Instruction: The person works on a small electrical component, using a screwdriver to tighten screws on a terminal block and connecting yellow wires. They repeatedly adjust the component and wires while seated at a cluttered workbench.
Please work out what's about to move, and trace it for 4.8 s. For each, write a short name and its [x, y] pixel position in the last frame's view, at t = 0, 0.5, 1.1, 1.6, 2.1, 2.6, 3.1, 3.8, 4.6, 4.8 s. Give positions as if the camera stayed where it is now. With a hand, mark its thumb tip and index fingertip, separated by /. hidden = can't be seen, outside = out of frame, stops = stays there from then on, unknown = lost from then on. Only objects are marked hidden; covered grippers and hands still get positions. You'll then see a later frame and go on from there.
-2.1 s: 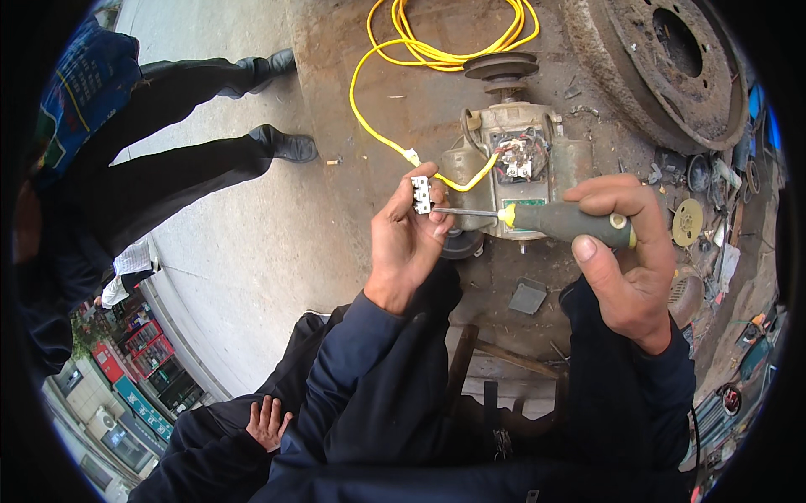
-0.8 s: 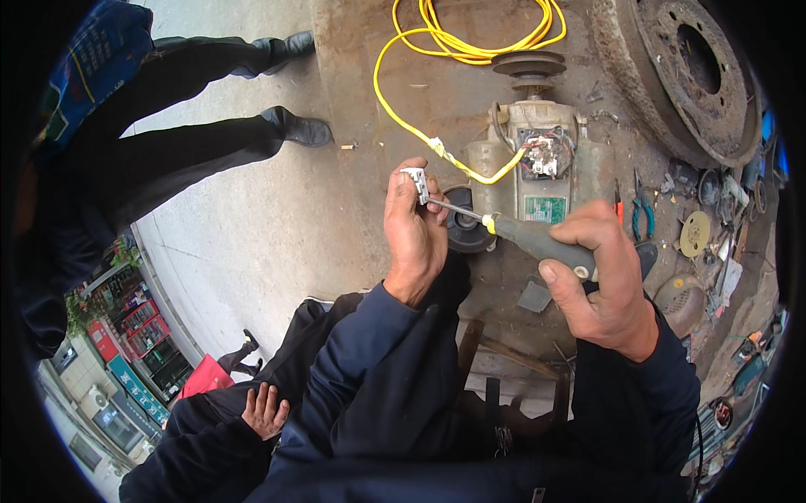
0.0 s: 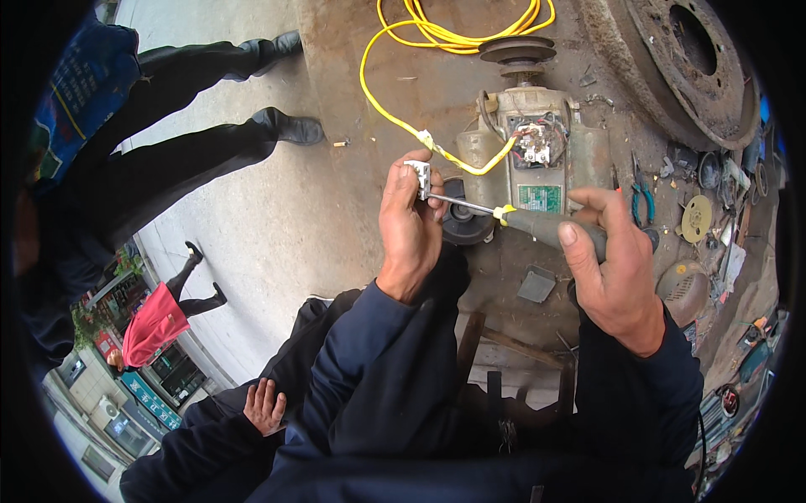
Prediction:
white terminal block: [421, 179] [411, 182] [404, 181] [417, 183] [417, 183] [422, 186] [425, 185] [434, 184] [444, 187] [444, 187]
screwdriver with green and yellow handle: [526, 221] [521, 219] [510, 228] [533, 217] [521, 234] [537, 224] [539, 230] [541, 217] [548, 218] [551, 223]
left hand: [405, 166]/[426, 154] [396, 169]/[415, 158] [393, 169]/[410, 158] [404, 170]/[424, 159] [405, 171]/[425, 160] [410, 172]/[430, 163] [413, 172]/[433, 161] [418, 169]/[442, 159] [427, 171]/[449, 167] [429, 171]/[451, 168]
right hand: [561, 236]/[577, 200] [555, 236]/[571, 218] [543, 268]/[556, 238] [550, 256]/[573, 213] [548, 268]/[567, 234] [554, 264]/[576, 225] [560, 263]/[585, 222] [583, 253]/[596, 214] [582, 247]/[594, 209] [596, 251]/[601, 219]

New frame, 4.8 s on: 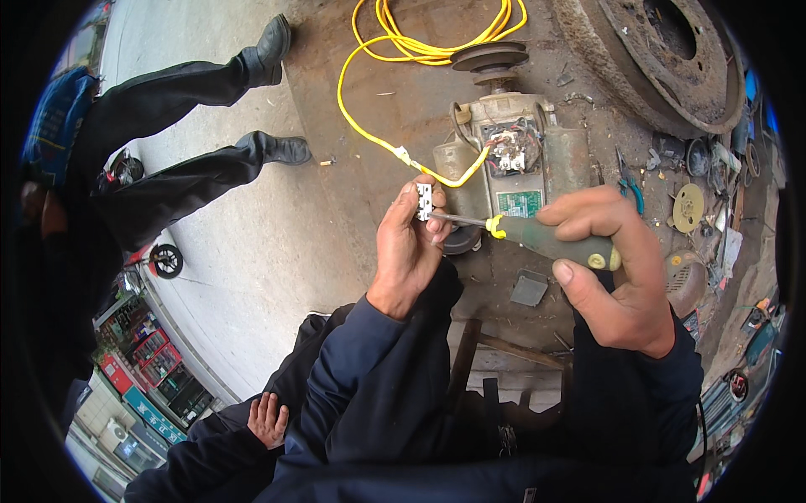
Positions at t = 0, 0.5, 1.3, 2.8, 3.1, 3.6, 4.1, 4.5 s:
screwdriver with green and yellow handle: [521, 231] [532, 205] [530, 189] [528, 206] [523, 232] [538, 244] [546, 249] [529, 256]
left hand: [408, 187]/[429, 181] [411, 186]/[435, 183] [399, 184]/[421, 182] [395, 189]/[418, 189] [394, 194]/[414, 194] [417, 199]/[429, 200] [411, 202]/[419, 203] [405, 202]/[415, 201]
right hand: [571, 256]/[572, 224] [580, 236]/[585, 202] [579, 175]/[573, 172] [573, 213]/[582, 191] [561, 261]/[557, 223] [568, 254]/[558, 245] [571, 247]/[549, 264] [551, 268]/[530, 257]

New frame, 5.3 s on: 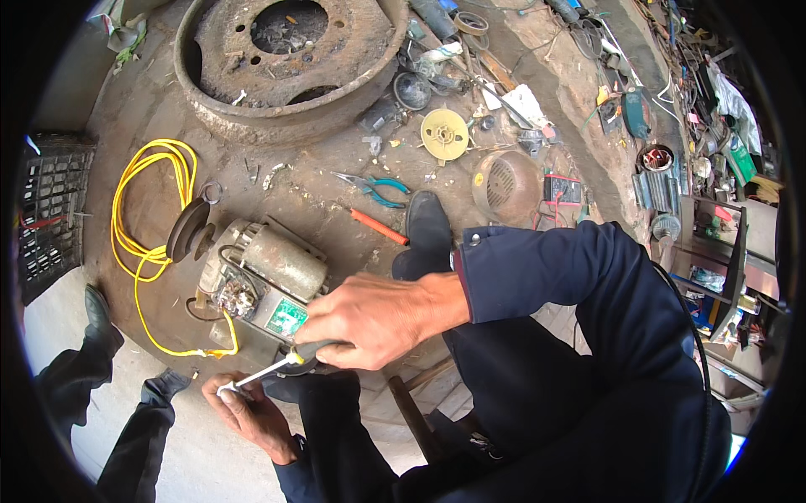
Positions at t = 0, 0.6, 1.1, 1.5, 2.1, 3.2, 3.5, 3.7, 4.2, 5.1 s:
white terminal block: [228, 389] [245, 379] [248, 378] [247, 381] [249, 380] [251, 378] [250, 380] [250, 381] [252, 381] [238, 402]
screwdriver with green and yellow handle: [301, 355] [310, 343] [264, 355] [252, 347] [248, 356] [245, 348] [250, 351] [243, 364] [248, 357] [257, 346]
left hand: [218, 389]/[229, 384] [231, 380]/[240, 370] [229, 374]/[242, 361] [226, 378]/[239, 367] [231, 377]/[241, 368] [232, 375]/[243, 364] [230, 377]/[239, 366] [230, 378]/[241, 367] [233, 378]/[244, 367] [222, 381]/[229, 391]
right hand: [332, 351]/[322, 340] [341, 345]/[315, 334] [284, 347]/[278, 311] [283, 344]/[272, 309] [280, 352]/[259, 325] [270, 342]/[251, 311] [277, 345]/[266, 319] [266, 359]/[252, 329] [281, 350]/[250, 323] [294, 340]/[270, 293]

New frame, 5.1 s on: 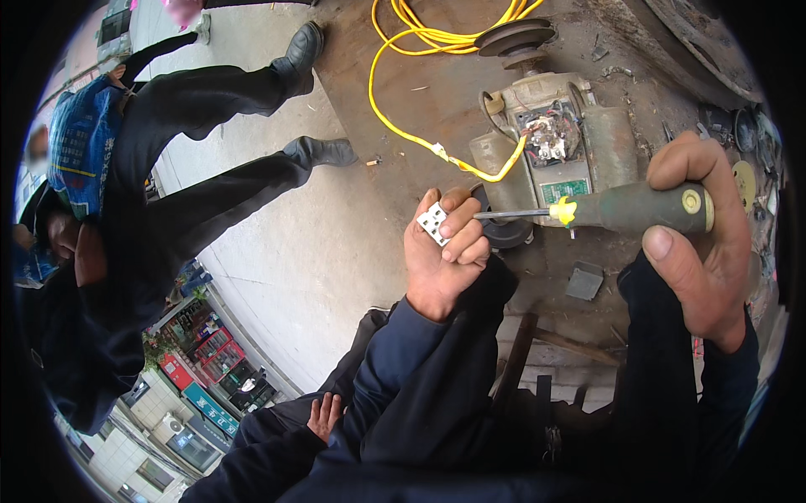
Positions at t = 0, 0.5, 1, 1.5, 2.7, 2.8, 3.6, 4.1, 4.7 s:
white terminal block: [435, 224] [433, 223] [455, 205] [462, 203] [469, 207] stops
screwdriver with green and yellow handle: [594, 210] [589, 214] [575, 198] [567, 190] [554, 198] [554, 195] [581, 181] [576, 177] [572, 180]
left hand: [434, 192]/[440, 208] [436, 190]/[436, 209] [435, 187]/[460, 186] [437, 186]/[466, 184] [449, 191]/[470, 190] [449, 191]/[471, 190] [453, 191]/[476, 191] stops
right hand: [658, 249]/[662, 184] [652, 253]/[655, 188] [635, 228]/[634, 169] [623, 215]/[623, 164] [592, 224]/[601, 169] [595, 220]/[603, 166] [642, 195]/[627, 152] [634, 189]/[620, 146] [631, 198]/[621, 158]

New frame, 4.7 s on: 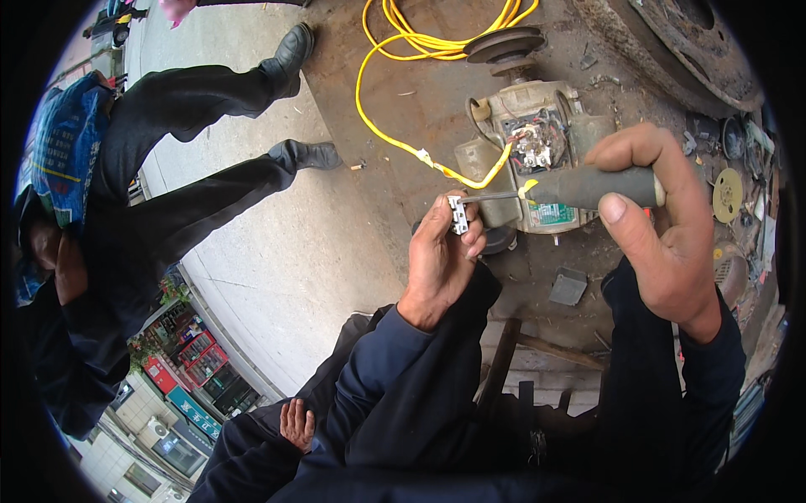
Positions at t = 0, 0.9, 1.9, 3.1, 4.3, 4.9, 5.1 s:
white terminal block: [458, 215] [455, 217] [461, 212] [443, 209] [448, 191] [468, 96] [459, 108]
screwdriver with green and yellow handle: [558, 190] [555, 206] [550, 194] [544, 209] [675, 155] stops
left hand: [440, 197]/[463, 197] [433, 199]/[456, 198] [443, 195]/[462, 195] [424, 194]/[448, 194] [449, 200]/[459, 173] [453, 86]/[475, 62] [447, 96]/[472, 76]
right hand: [616, 208]/[608, 169] [605, 232]/[603, 185] [610, 201]/[615, 174] [590, 210]/[598, 187] [708, 164]/[699, 159] [652, 147]/[649, 133] [592, 144]/[583, 120]

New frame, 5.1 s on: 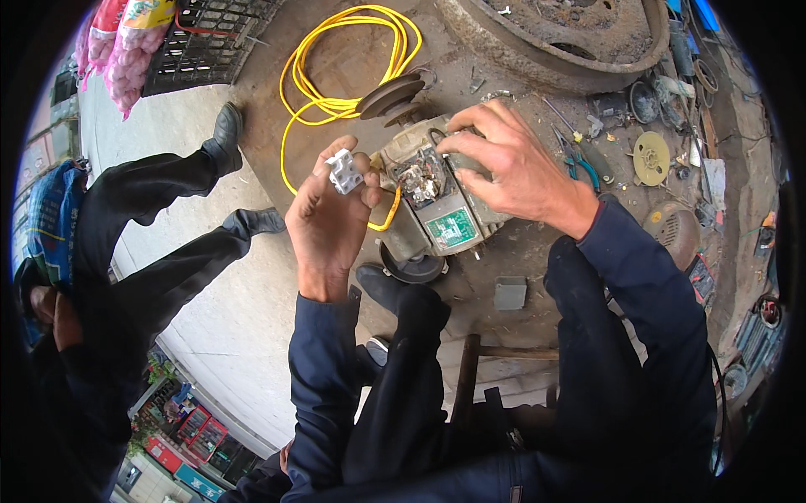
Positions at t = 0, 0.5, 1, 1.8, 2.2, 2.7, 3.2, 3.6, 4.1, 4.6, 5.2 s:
white terminal block: [344, 171] [365, 186] [377, 174] [382, 159] [366, 162] [367, 138] [392, 126] [350, 125] [346, 121] [349, 121] [352, 124]
left hand: [329, 166]/[352, 140] [397, 179]/[388, 174] [404, 174]/[394, 166] [399, 157]/[392, 151] [399, 158]/[389, 159] [398, 146]/[391, 153] [406, 142]/[390, 135] [337, 102]/[376, 105] [325, 112]/[355, 93] [333, 110]/[353, 95] [337, 127]/[351, 102]
right hand: [470, 165]/[455, 147] [445, 169]/[435, 148] [437, 166]/[438, 154] [435, 180]/[441, 175] [409, 147]/[415, 140] [413, 150]/[413, 136] [423, 146]/[422, 139] [414, 142]/[416, 140] [405, 145]/[405, 141] stops

